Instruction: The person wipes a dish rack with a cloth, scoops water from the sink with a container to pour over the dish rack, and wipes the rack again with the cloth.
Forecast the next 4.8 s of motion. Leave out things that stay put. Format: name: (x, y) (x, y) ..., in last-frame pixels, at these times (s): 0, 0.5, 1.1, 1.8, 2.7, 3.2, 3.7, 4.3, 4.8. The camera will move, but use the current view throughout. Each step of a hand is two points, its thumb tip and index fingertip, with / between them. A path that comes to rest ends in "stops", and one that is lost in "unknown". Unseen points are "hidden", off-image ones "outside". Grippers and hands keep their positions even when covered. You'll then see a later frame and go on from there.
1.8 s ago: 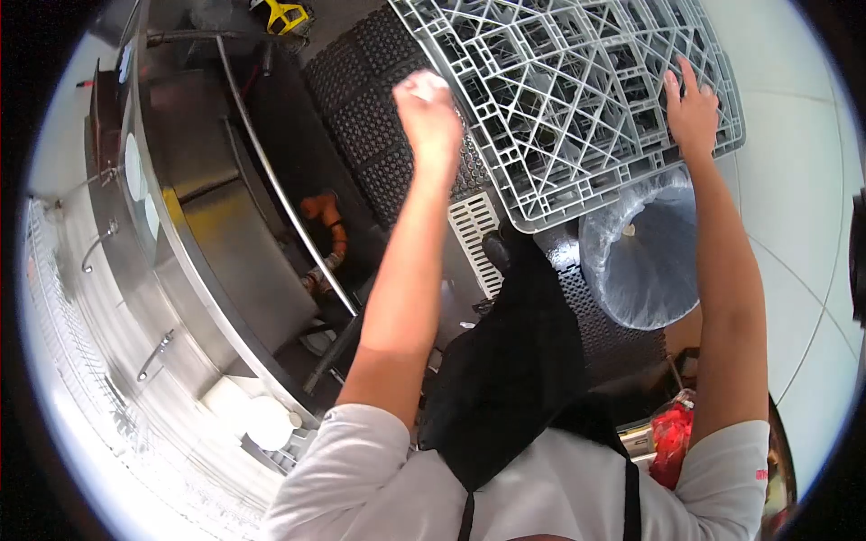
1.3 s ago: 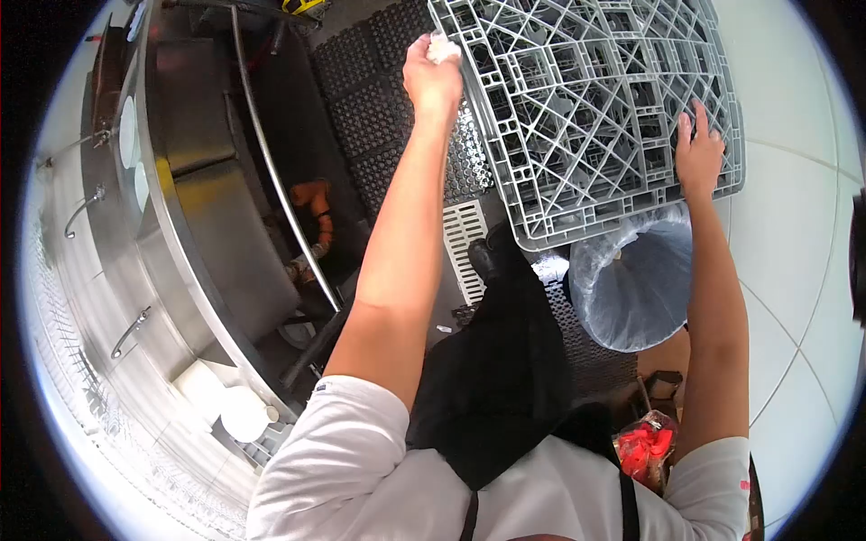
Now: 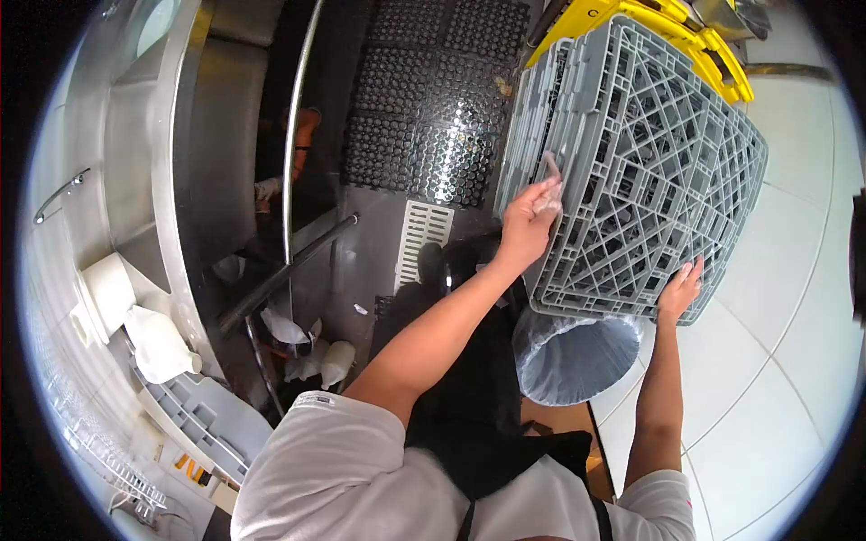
small pale pink cloth: (551, 189) (544, 164) (557, 120) (595, 60) (635, 44) (639, 79) (634, 73) (626, 78) (641, 73)
left hand: (554, 203)/(555, 178) (538, 174)/(541, 159) (562, 141)/(555, 118) (602, 80)/(599, 58) (632, 68)/(647, 46) (636, 82)/(640, 50) (641, 76)/(632, 44) (633, 84)/(620, 55) (642, 74)/(641, 72)

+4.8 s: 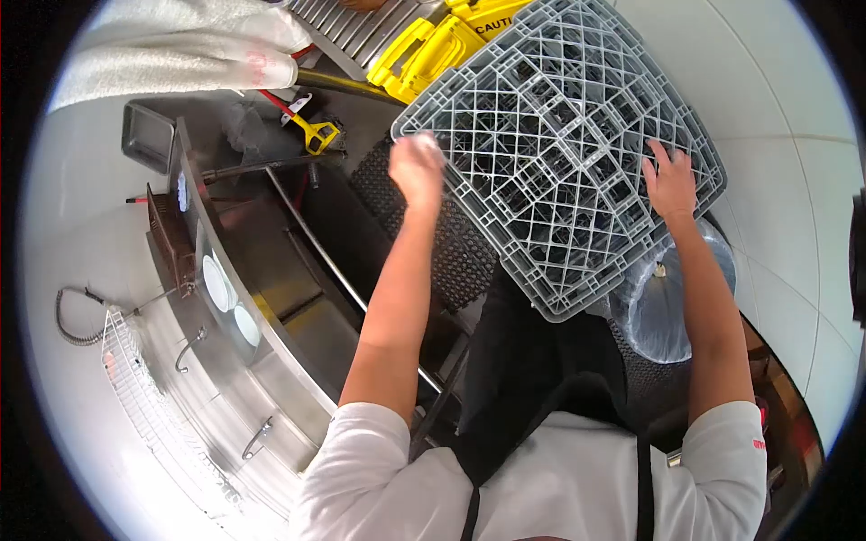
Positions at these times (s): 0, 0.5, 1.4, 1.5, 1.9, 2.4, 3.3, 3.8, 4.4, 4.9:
small pale pink cloth: (428, 146) (416, 124) (468, 177) (437, 139) (484, 197) (464, 163) (466, 84) (516, 79) (480, 52) (514, 36)
left hand: (429, 145)/(426, 145) (412, 131)/(423, 125) (469, 189)/(485, 183) (444, 155)/(452, 146) (485, 198)/(494, 192) (467, 171)/(472, 160) (466, 94)/(472, 82) (522, 91)/(525, 76) (496, 60)/(491, 40) (514, 44)/(509, 29)

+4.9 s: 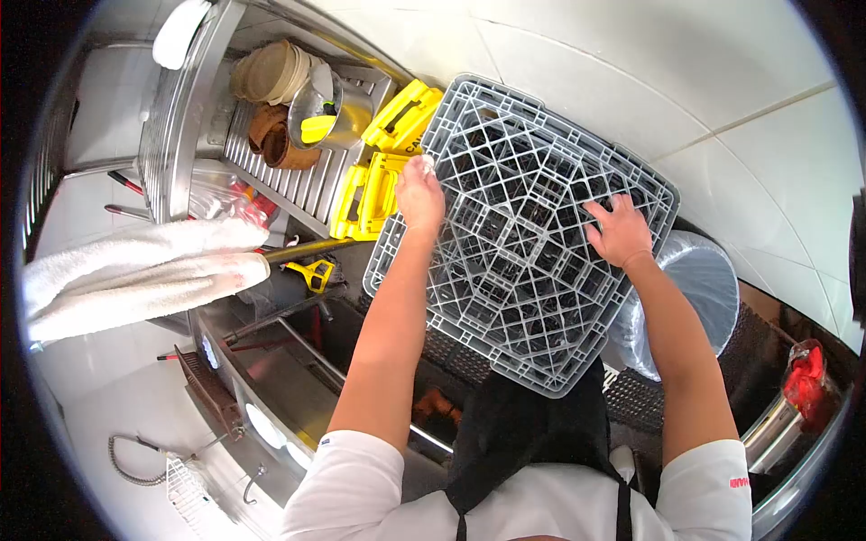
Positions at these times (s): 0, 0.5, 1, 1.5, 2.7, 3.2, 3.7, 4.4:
small pale pink cloth: (426, 165) (423, 163) (408, 163) (407, 159) (451, 127) (449, 124) (510, 145) (523, 275)
left hand: (429, 173)/(420, 160) (425, 165)/(418, 159) (413, 162)/(395, 157) (405, 156)/(395, 157) (456, 131)/(438, 101) (455, 130)/(437, 101) (517, 152)/(498, 133) (529, 285)/(527, 262)

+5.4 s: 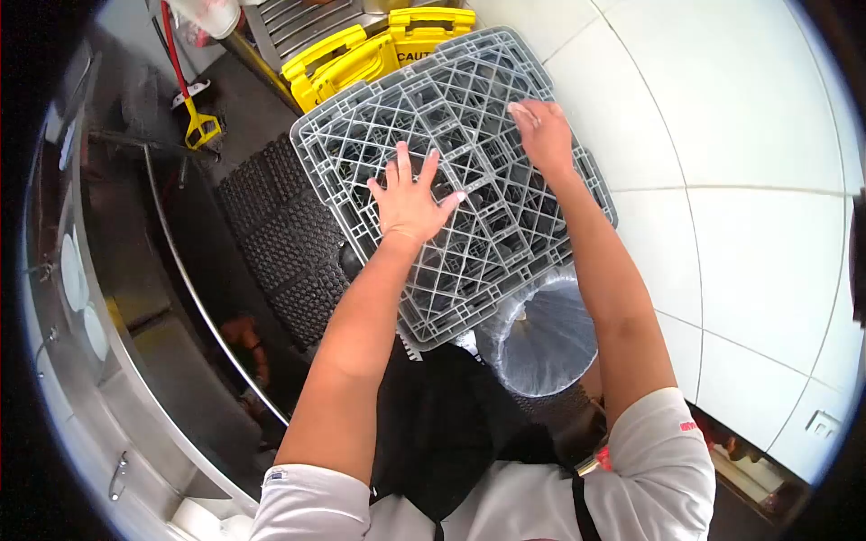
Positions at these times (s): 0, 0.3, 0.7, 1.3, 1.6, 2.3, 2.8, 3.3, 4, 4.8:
small pale pink cloth: (521, 112) (492, 116) (523, 99) (487, 119) (499, 125) (472, 172) (456, 189) (449, 176) (487, 145) (481, 209)
right hand: (515, 115)/(518, 112) (489, 116)/(497, 114) (505, 92)/(511, 97) (483, 121)/(475, 104) (501, 122)/(499, 110) (488, 144)/(491, 128) (462, 186)/(466, 173) (460, 167)/(469, 161) (532, 114)/(522, 120) (485, 210)/(488, 216)

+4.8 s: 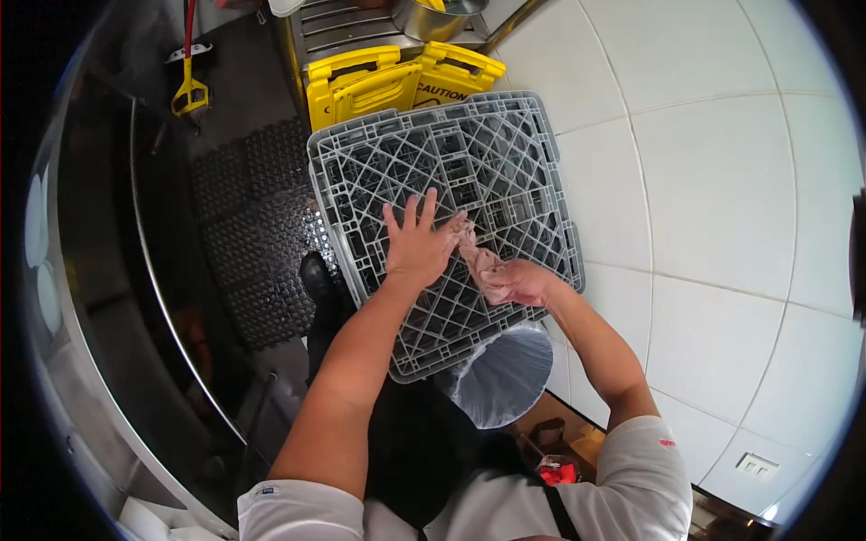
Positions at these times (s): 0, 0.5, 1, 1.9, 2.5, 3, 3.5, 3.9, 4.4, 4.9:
small pale pink cloth: (484, 268) (545, 161) (508, 163) (498, 165) (504, 163) (501, 164) (495, 162) (496, 158) (493, 168) (493, 171)
right hand: (488, 269)/(487, 275) (542, 156)/(535, 165) (487, 168)/(491, 165) (492, 172)/(491, 168) (486, 169)/(486, 163) (492, 165)/(491, 160) (479, 163)/(479, 159) (478, 158)/(472, 152) (469, 160)/(478, 161) (467, 161)/(476, 162)

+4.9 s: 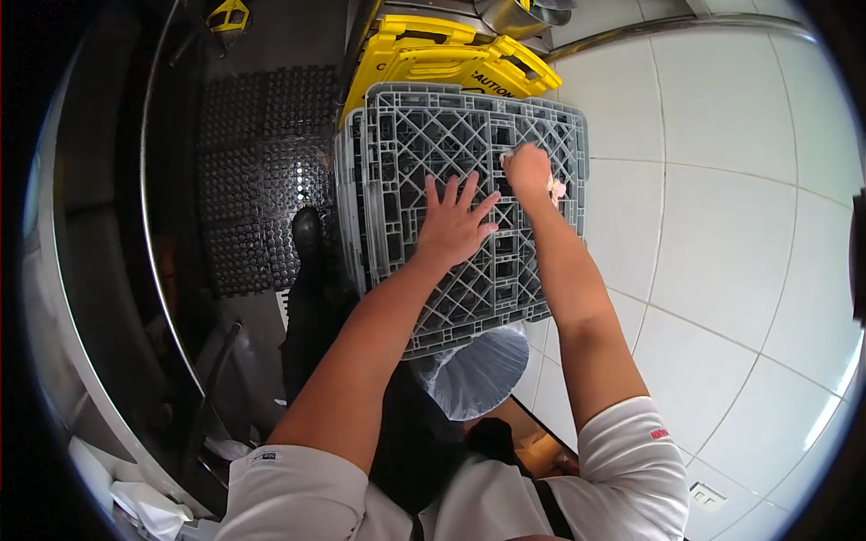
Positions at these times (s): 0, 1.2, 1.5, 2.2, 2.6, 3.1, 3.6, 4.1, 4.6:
small pale pink cloth: (533, 173) (536, 187) (535, 185) (533, 185) (533, 184) (523, 164) (540, 155) (520, 138) (525, 183)
right hand: (511, 156)/(518, 160) (512, 183)/(519, 180) (512, 186)/(518, 182) (511, 188)/(516, 184) (524, 186)/(523, 175) (514, 157)/(518, 156) (509, 129)/(514, 131) (513, 138)/(518, 134) (512, 184)/(519, 185)

